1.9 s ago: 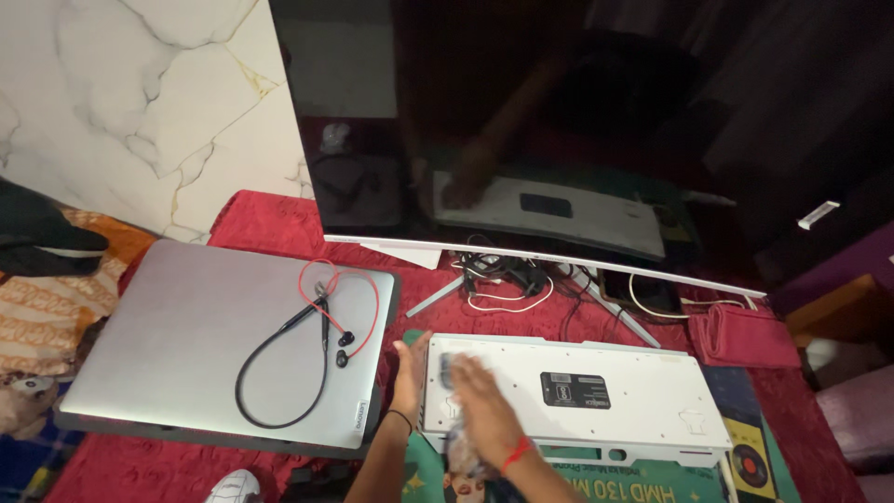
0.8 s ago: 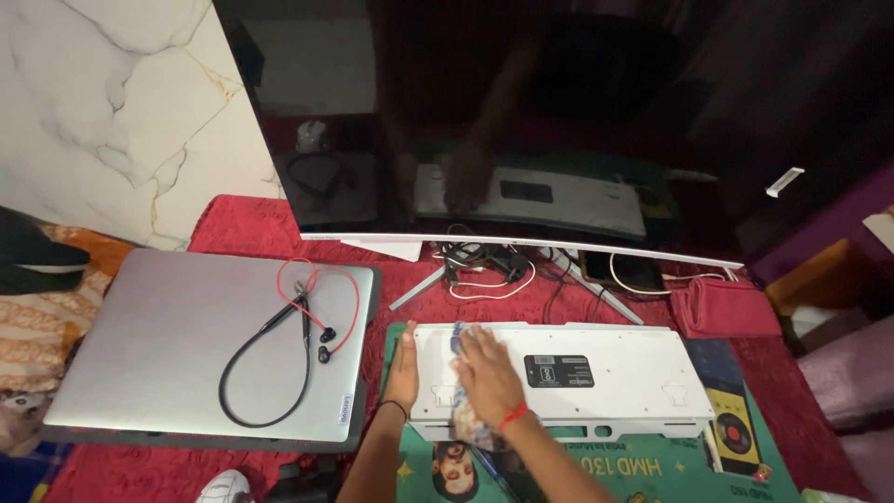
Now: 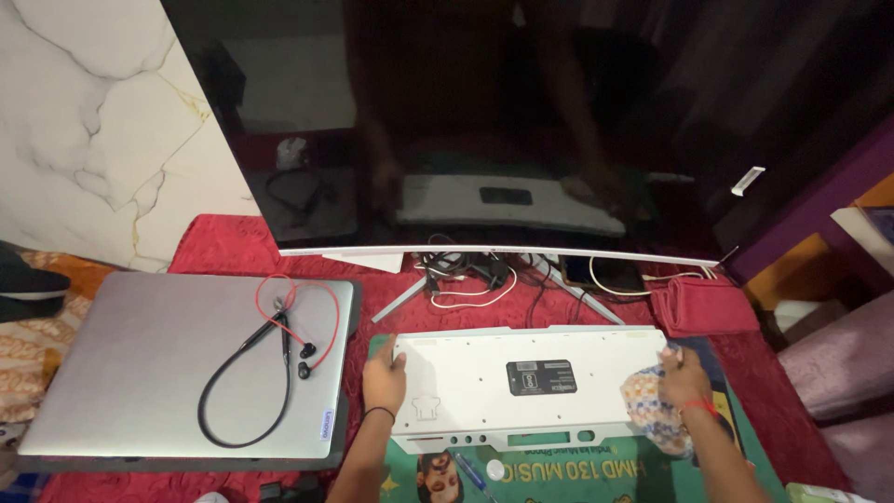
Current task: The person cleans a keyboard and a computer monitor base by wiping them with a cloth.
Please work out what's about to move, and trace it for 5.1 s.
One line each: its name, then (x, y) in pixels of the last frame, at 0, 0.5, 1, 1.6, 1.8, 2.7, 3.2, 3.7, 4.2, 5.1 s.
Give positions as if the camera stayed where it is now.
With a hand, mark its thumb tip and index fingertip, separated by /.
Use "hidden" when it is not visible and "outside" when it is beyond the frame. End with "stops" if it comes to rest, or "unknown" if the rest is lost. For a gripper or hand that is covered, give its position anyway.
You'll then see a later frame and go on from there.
white keyboard: (538, 386) (550, 356) (542, 389) (528, 389) (528, 389) (529, 392) (528, 386) stops
patterned cleaning cloth: (654, 405) (670, 385) (679, 446) (689, 450) (687, 448) (532, 375) (553, 342) (449, 383) (471, 356) (435, 360)
left hand: (403, 357)/(393, 337) (344, 333)/(359, 344) (363, 364)/(387, 357) (387, 370)/(382, 357) (391, 373)/(380, 358) (399, 367)/(377, 342) (395, 363)/(380, 339) (371, 353)/(385, 340) stops
right hand: (662, 346)/(681, 345) (739, 351)/(714, 338) (697, 372)/(675, 378) (669, 378)/(670, 379) (670, 380)/(675, 377) (473, 380)/(476, 341) (559, 360)/(553, 346) (414, 409)/(414, 379) (466, 382)/(462, 356) (420, 362)/(429, 328)

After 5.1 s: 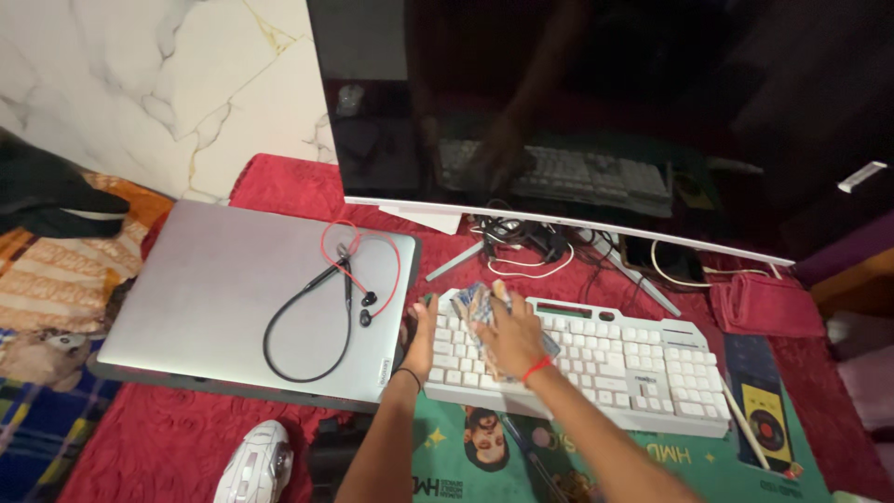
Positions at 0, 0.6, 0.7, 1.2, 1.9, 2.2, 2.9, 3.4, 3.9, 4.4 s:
patterned cleaning cloth: (492, 324) (474, 376) (476, 362) (472, 356) (520, 335) (512, 384) (550, 388) (577, 336) (584, 393) (617, 371)
left hand: (429, 310)/(432, 297) (429, 310)/(431, 297) (429, 310)/(432, 296) (414, 307)/(430, 295) (442, 324)/(430, 301) stops
right hand: (477, 324)/(489, 293) (483, 387)/(475, 376) (495, 355)/(477, 331) (463, 383)/(445, 366) (518, 359)/(504, 335) (530, 399)/(515, 394) (559, 405)/(530, 393) (578, 350)/(555, 327) (614, 391)/(588, 378) (621, 399)/(600, 365)

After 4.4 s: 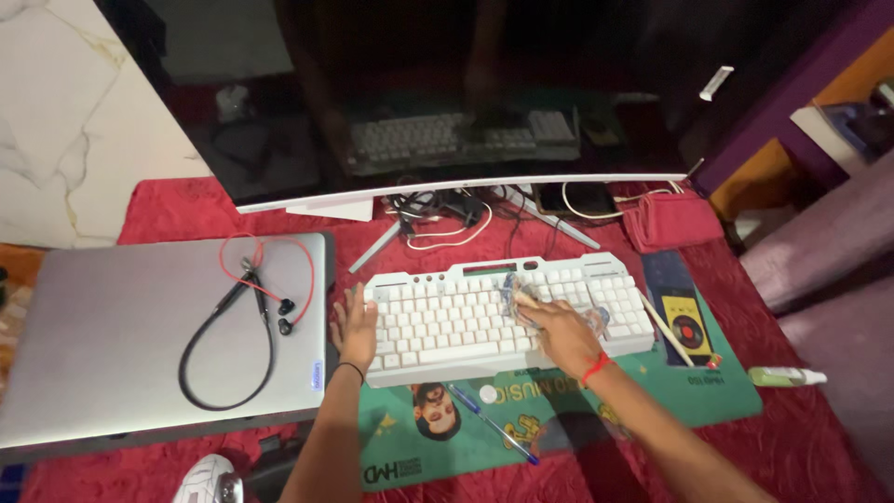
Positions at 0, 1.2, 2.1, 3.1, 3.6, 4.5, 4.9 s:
patterned cleaning cloth: (538, 307) (578, 276) (592, 276) (631, 266) (607, 260) (612, 293) (604, 322)
left hand: (373, 305)/(359, 286) (488, 311)/(472, 276) stops
right hand: (547, 332)/(521, 307) (594, 279)/(582, 252) (598, 297)/(592, 270) (624, 274)/(614, 267) (613, 267)/(596, 256) (617, 321)/(600, 292) (614, 359)/(596, 333)

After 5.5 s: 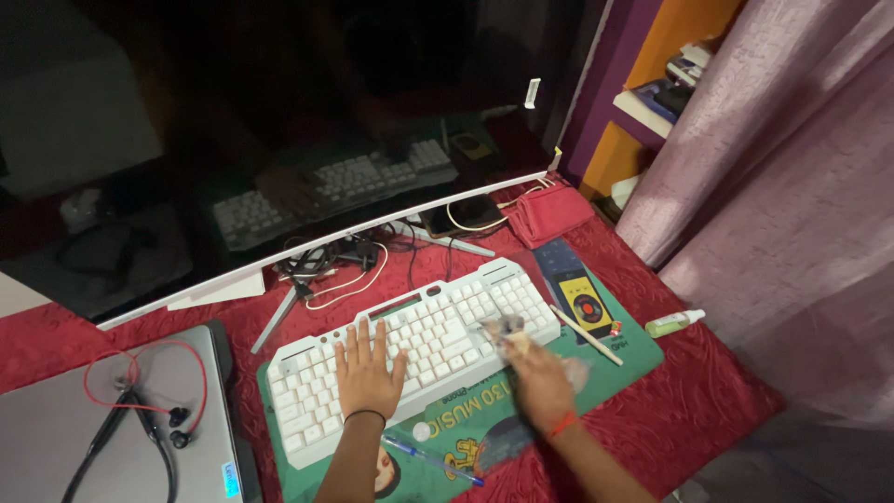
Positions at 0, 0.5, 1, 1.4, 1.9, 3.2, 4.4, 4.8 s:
patterned cleaning cloth: (525, 348) (502, 357) (517, 380) (504, 315) (495, 307) (471, 330) (478, 360) (506, 355)
right hand: (520, 370)/(504, 343) (513, 385)/(501, 374) (530, 393)/(512, 379) (511, 353)/(500, 323) (498, 334)/(490, 303) (476, 372)/(460, 341) (501, 381)/(487, 368) (515, 378)/(500, 365)

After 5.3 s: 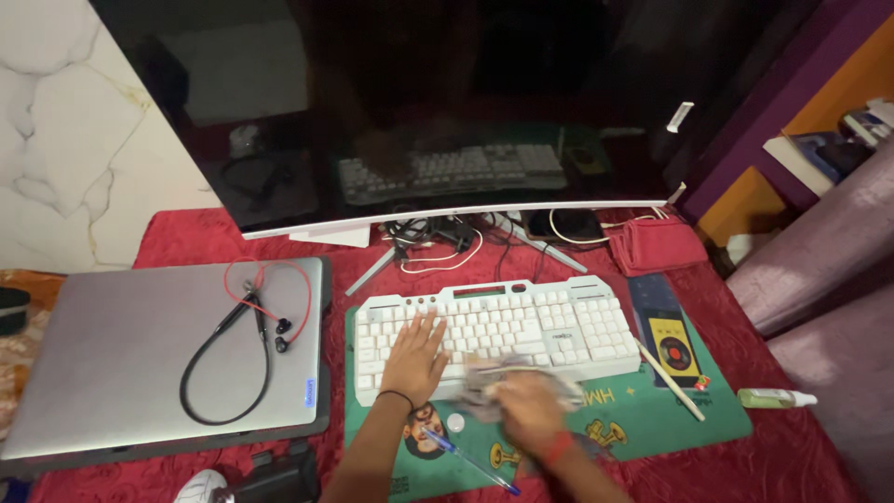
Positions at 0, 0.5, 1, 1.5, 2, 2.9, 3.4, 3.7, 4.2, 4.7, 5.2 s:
patterned cleaning cloth: (500, 386) (613, 374) (546, 351) (550, 384) (638, 421) outside (611, 401) (779, 457) (604, 392) (614, 400) (614, 400)
cream-colored stick: (669, 380) (669, 380) (669, 380) (669, 380) (669, 380) (669, 380) (669, 380) (669, 380) (669, 380) (684, 377) (497, 424)
left hand: (446, 352)/(443, 319) (443, 353)/(432, 318) (437, 351)/(430, 321) (436, 353)/(429, 322) (437, 356)/(430, 326) (500, 359)/(492, 328) (497, 358)/(486, 323) (497, 356)/(487, 321) (490, 357)/(481, 322) (489, 359)/(482, 324) (443, 359)/(435, 327)
right hand: (505, 407)/(499, 400) (605, 390)/(599, 374) (501, 355)/(496, 325) (551, 395)/(553, 360) (630, 439)/(637, 403) (822, 490)/outside (609, 413)/(611, 387) (749, 456)/(775, 443) (604, 406)/(617, 370) (682, 378)/(688, 375) (499, 437)/(500, 424)

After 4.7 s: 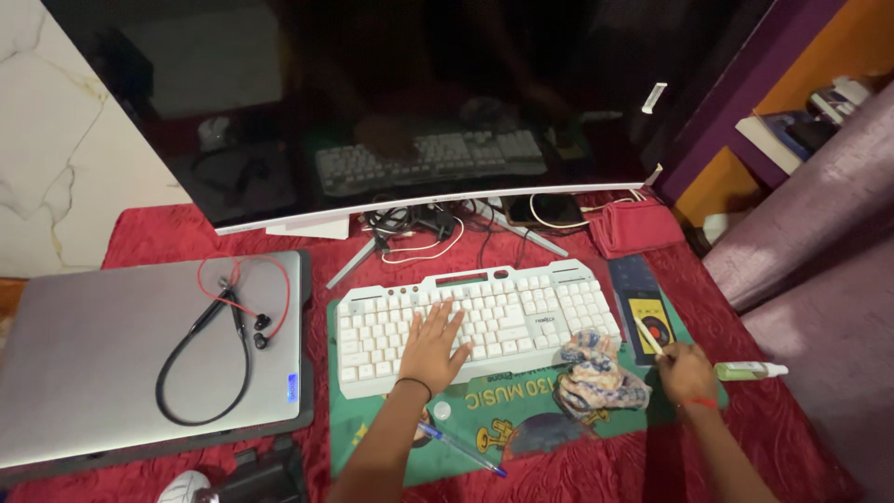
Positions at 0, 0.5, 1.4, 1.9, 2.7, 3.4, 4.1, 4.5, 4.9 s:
white keyboard: (475, 328) (475, 328) (474, 328) (478, 329) (247, 273) (152, 280) (151, 285) (163, 287) (181, 291)
cream-colored stick: (659, 351) (479, 408) (438, 430) (438, 430) (438, 430) hidden hidden hidden hidden
left hand: (469, 345)/(460, 311) (423, 348)/(413, 317) (349, 317)/(334, 333) (345, 310)/(331, 337) (24, 256)/(48, 288) outside outside outside outside
right hand: (657, 352)/(663, 348) (481, 422)/(481, 409) (593, 283)/(600, 303) (602, 278)/(608, 301) (431, 219)/(417, 245) (351, 229)/(345, 257) (355, 207)/(343, 255) (356, 199)/(348, 251) (369, 205)/(362, 254)

